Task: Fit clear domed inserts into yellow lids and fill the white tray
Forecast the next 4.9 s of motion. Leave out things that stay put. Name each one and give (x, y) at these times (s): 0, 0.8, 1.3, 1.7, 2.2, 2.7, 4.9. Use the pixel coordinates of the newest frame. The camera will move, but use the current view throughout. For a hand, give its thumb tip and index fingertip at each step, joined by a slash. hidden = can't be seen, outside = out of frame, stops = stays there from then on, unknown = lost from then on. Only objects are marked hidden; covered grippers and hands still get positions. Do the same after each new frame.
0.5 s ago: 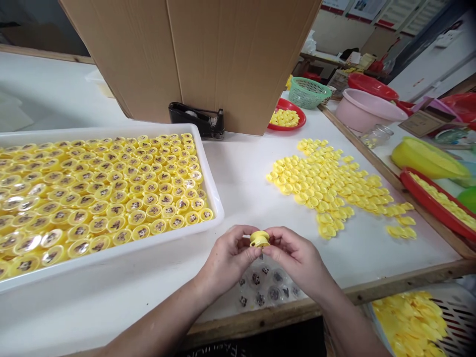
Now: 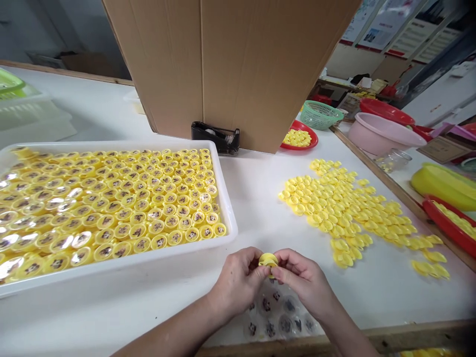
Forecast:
yellow lid with clear insert: (268, 261) (213, 195) hidden hidden hidden hidden hidden
left hand: (271, 267)/(269, 270) (261, 252)/(262, 256) (263, 262)/(266, 261) (264, 270)/(269, 266) (266, 273)/(269, 268) (268, 273)/(270, 269) (193, 203)/(203, 202)
right hand: (273, 266)/(270, 265) (213, 203)/(212, 191) (205, 204)/(220, 198) (208, 208)/(213, 192) (212, 213)/(210, 200) (215, 202)/(211, 198) (212, 203)/(209, 197)

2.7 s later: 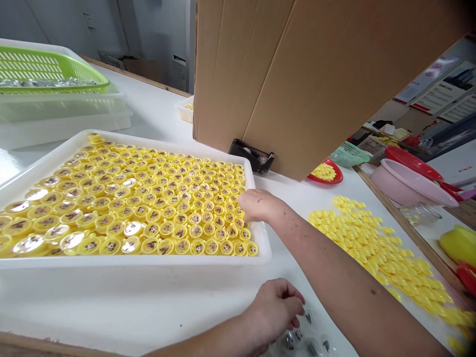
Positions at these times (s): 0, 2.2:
left hand: (302, 308)/(303, 304) (231, 216)/(237, 217)

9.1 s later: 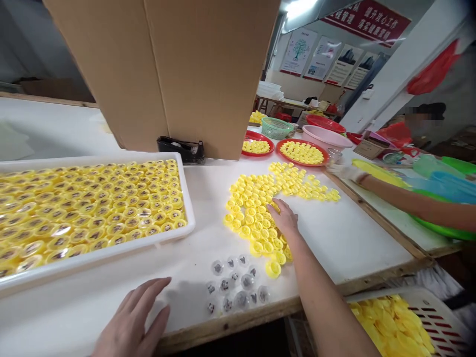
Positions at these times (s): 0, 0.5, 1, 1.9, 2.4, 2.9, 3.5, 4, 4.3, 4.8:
clear domed insert: hidden hidden hidden hidden hidden hidden (229, 260) (215, 257) (214, 261) (212, 260)
left hand: (167, 305)/(172, 280) (61, 295)/(75, 271) unknown

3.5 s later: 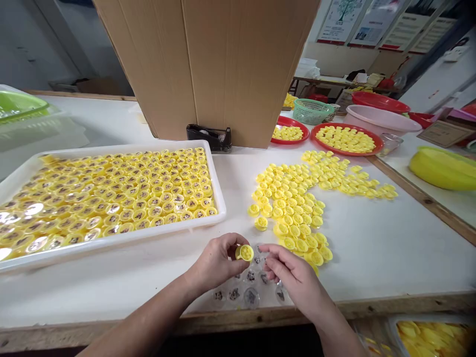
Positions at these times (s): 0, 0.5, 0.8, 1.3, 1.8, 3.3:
clear domed insert: (262, 255) (247, 250) (246, 254) (245, 253) (245, 255) hidden
right hand: (268, 257)/(259, 250) (246, 249)/(244, 246) (249, 262)/(240, 247) (251, 261)/(242, 240) (249, 259)/(238, 244) (245, 255)/(245, 245)

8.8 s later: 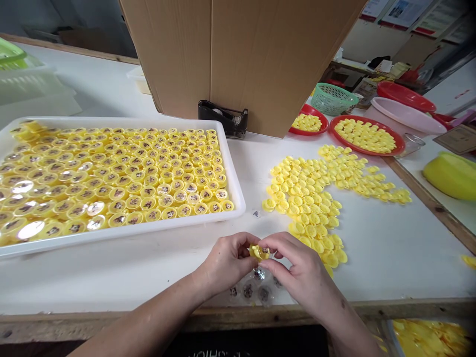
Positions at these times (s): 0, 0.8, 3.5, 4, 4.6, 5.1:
left hand: (258, 262)/(263, 251) (256, 259)/(257, 242) unknown

